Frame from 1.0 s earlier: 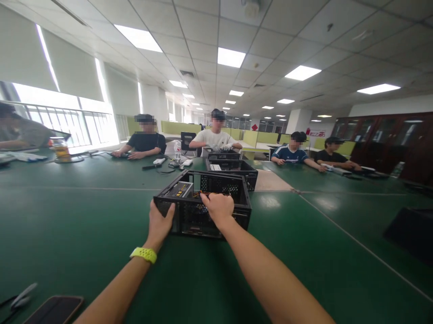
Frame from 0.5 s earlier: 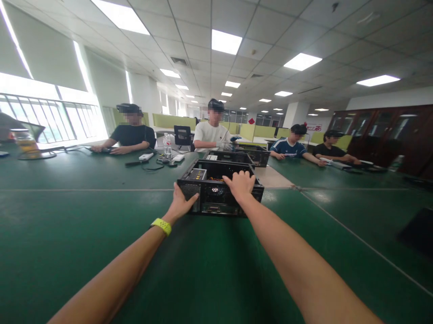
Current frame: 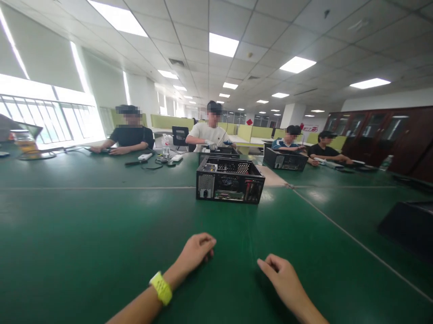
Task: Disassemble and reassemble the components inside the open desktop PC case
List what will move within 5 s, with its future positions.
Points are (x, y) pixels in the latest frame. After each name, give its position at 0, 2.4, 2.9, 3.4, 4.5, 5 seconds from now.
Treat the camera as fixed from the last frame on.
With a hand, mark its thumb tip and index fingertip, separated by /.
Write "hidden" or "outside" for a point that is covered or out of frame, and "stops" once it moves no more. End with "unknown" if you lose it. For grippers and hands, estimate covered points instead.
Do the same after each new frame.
large black PC case with silver power supply: (409, 232) (409, 232) (289, 291) (252, 222) (249, 181) (249, 181)

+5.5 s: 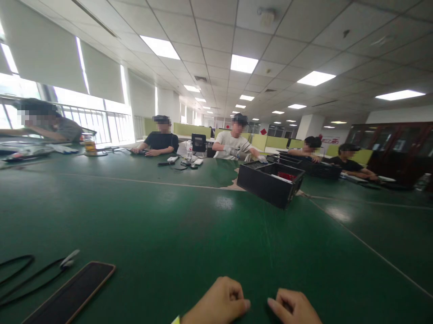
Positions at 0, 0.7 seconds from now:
left hand: (251, 307)/(242, 314) (249, 295)/(247, 281)

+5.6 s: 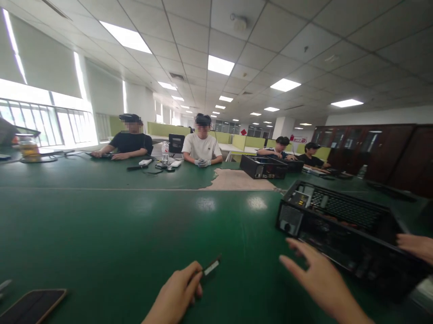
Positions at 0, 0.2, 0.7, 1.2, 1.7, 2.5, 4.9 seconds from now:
black PC case with dark blue fan: (345, 236) (317, 229) (283, 252) (271, 270) (262, 259) stops
green RAM stick: (210, 268) (193, 250) (233, 192) hidden hidden hidden hidden
left hand: (204, 273)/(204, 286) (194, 259)/(193, 267) (234, 199)/(232, 206) (244, 244)/(241, 246) (261, 221)/(258, 224) (251, 248)/(253, 238) unknown
right hand: (286, 257)/(289, 239) (314, 225)/(321, 220) (287, 283)/(294, 279) outside/(281, 315) (267, 253)/(260, 250) (266, 250)/(261, 244) unknown

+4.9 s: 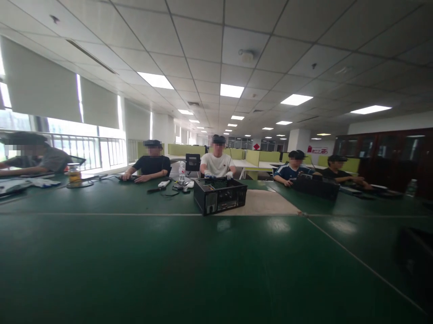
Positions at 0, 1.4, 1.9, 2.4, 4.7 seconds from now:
black PC case with turquoise fan: (414, 257) hidden outside outside (262, 266)
green RAM stick: hidden (270, 295) outside hidden hidden

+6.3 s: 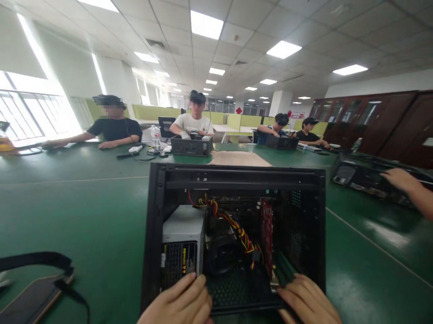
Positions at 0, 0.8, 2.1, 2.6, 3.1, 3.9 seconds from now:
black PC case with yellow-labelled power supply and red card: (233, 243) (224, 236) (224, 236) (224, 236) (215, 173) (203, 146)
green RAM stick: (191, 266) (230, 204) hidden hidden hidden hidden
left hand: (213, 317)/(211, 302) (224, 215)/(217, 226) (225, 218)/(216, 220) (236, 217)/(225, 215) (210, 201)/(214, 186) (145, 271)/(146, 257)
right hand: (282, 302)/(278, 293) (274, 226)/(266, 218) (236, 199)/(238, 198) (239, 222)/(239, 219) (229, 186)/(232, 179) unknown

